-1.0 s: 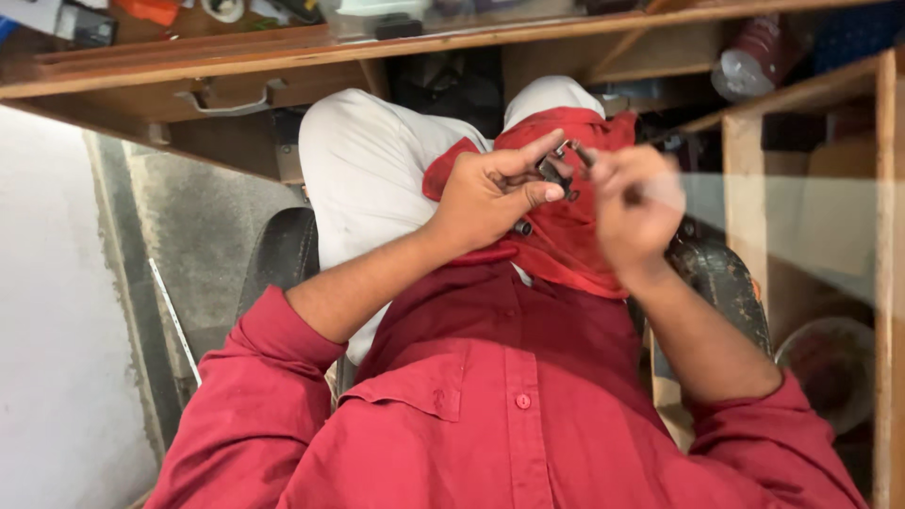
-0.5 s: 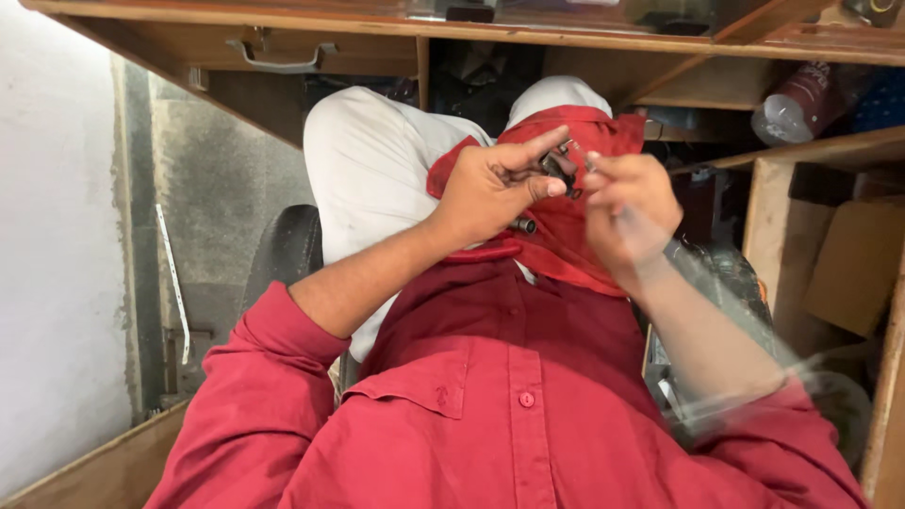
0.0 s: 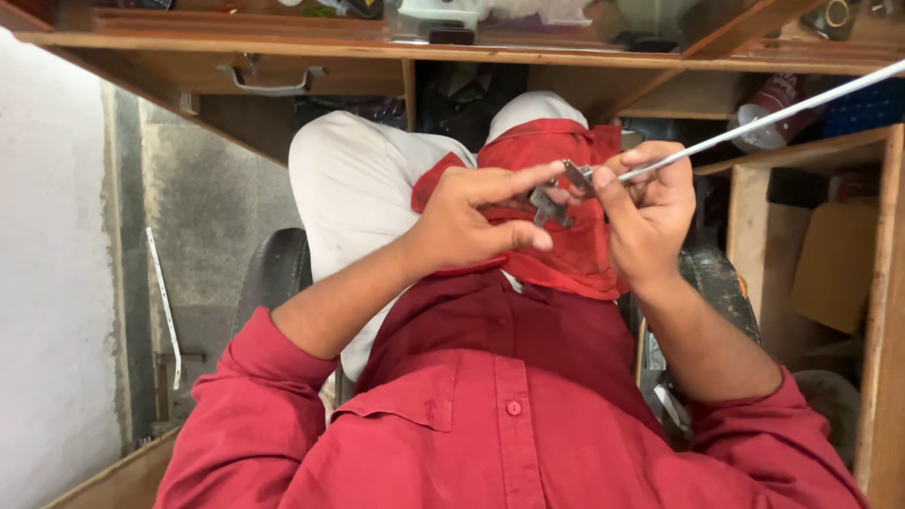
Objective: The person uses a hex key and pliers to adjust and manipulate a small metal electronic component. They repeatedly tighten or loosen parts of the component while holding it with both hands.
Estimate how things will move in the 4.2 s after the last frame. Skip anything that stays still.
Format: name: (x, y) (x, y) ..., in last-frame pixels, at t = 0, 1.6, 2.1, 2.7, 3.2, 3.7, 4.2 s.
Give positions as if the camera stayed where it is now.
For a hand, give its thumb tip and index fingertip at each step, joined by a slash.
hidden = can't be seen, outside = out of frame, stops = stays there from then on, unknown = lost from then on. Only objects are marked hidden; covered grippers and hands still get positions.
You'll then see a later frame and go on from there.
metal laptop hinge with long thin arm: (566, 189) (605, 235) (610, 223) (602, 193) (616, 193) (586, 197) (574, 203)
left hand: (544, 234)/(560, 166) (588, 237)/(589, 232) (586, 230)/(593, 239) (574, 205)/(585, 213) (589, 212)/(615, 213) (571, 221)/(598, 209) (565, 235)/(574, 232)
right hand: (603, 173)/(631, 154) (626, 207)/(613, 167) (617, 254)/(598, 210) (859, 59)/outside unknown

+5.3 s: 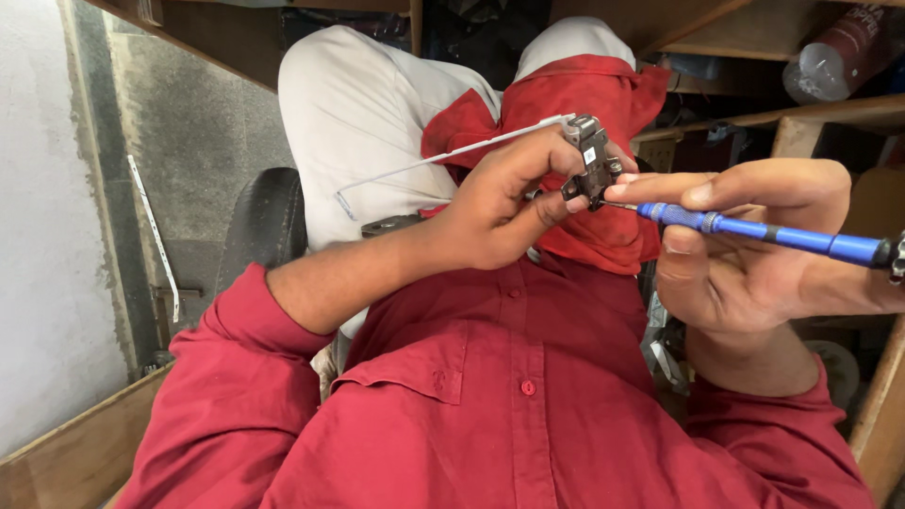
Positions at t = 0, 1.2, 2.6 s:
metal laptop hinge with long thin arm: (590, 160) (589, 162) (577, 141)
blue precision screwdriver: (764, 232) (740, 224) (710, 214)
left hand: (584, 204)/(576, 195) (579, 204)/(575, 197) (569, 174)/(598, 161)
right hand: (675, 224)/(715, 176) (642, 218)/(800, 196) (627, 205)/(798, 216)

